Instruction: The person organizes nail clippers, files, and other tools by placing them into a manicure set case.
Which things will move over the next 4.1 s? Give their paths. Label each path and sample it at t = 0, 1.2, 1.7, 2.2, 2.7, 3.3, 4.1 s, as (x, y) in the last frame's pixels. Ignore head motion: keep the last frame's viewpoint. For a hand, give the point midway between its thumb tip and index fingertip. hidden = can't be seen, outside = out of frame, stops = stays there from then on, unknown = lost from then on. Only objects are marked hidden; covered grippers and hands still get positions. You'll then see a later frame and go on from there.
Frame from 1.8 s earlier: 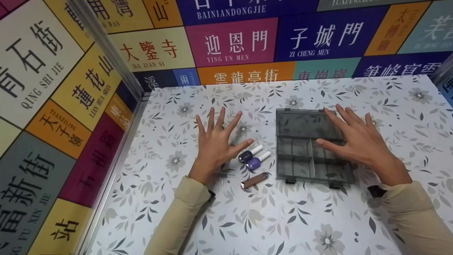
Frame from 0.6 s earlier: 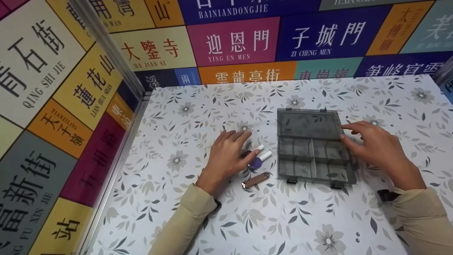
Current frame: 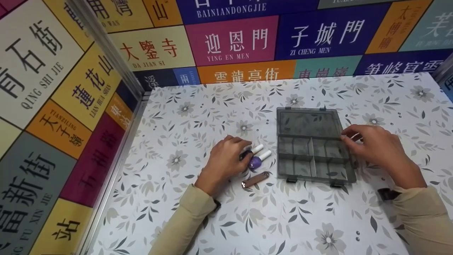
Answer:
navy nail polish bottle with white cap: (251, 152) (252, 153) (253, 152) (254, 152) (254, 152) (255, 150) (264, 148)
left hand: (256, 145) (256, 152) (255, 152) (254, 152) (254, 153) (258, 151) (267, 150)

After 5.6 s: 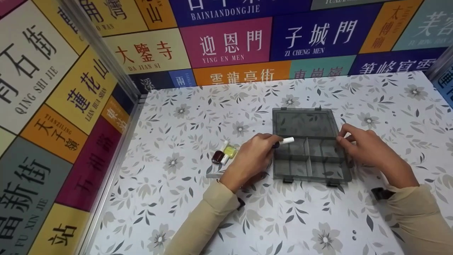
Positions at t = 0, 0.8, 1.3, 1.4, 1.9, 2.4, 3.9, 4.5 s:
navy nail polish bottle with white cap: (281, 143) (291, 142) (292, 144) (291, 144) (289, 147) stops
left hand: (281, 141) (291, 140) (291, 140) (289, 140) (286, 140) (283, 141) (266, 158) (266, 157)

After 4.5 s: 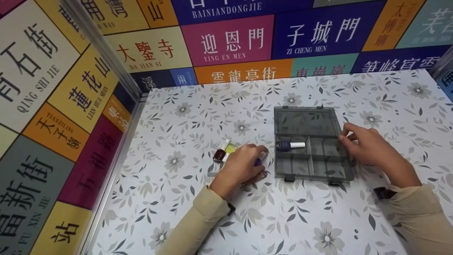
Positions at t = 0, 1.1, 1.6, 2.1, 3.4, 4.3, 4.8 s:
purple nail polish bottle with white cap: (259, 159) (260, 154) hidden hidden (292, 149) stops
left hand: (268, 156) (268, 146) (274, 142) (283, 142) (301, 141) (298, 143) (295, 145)

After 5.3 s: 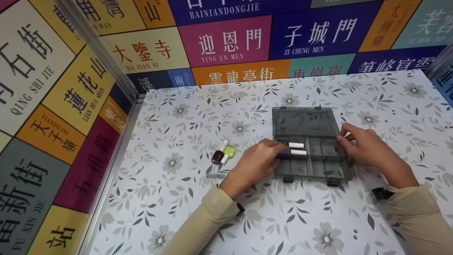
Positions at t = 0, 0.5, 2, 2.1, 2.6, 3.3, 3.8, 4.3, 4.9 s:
yellow-green nail polish bottle with white cap: (228, 153) (228, 153) (228, 153) (228, 153) (232, 153) (234, 154) (236, 154) (239, 154) (246, 154)
left hand: (287, 151) (275, 149) (238, 146) (237, 146) (241, 149) (243, 149) (245, 150) (248, 148) (256, 149)

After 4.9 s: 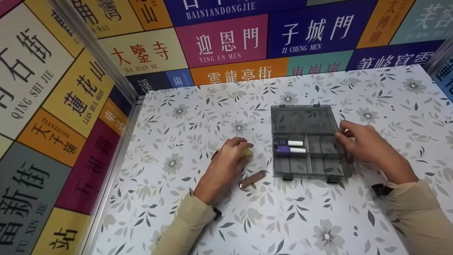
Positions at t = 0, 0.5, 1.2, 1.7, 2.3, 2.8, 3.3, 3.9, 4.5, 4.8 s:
yellow-green nail polish bottle with white cap: (245, 153) (254, 152) (268, 149) (281, 148) (292, 145) (299, 142) (307, 142) (315, 142) (322, 143) (324, 143)
left hand: (255, 148) (264, 147) (277, 144) (289, 143) (300, 140) (308, 137) (316, 136) (323, 137) (331, 138) (334, 137)

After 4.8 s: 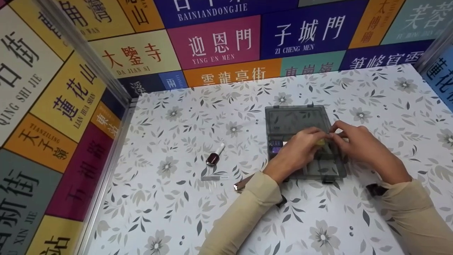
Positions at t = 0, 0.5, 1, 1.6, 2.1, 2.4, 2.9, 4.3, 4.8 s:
left hand: (328, 138) (323, 138) (314, 142) (294, 147) (284, 152) (279, 152) (268, 152) (228, 150) (225, 151)

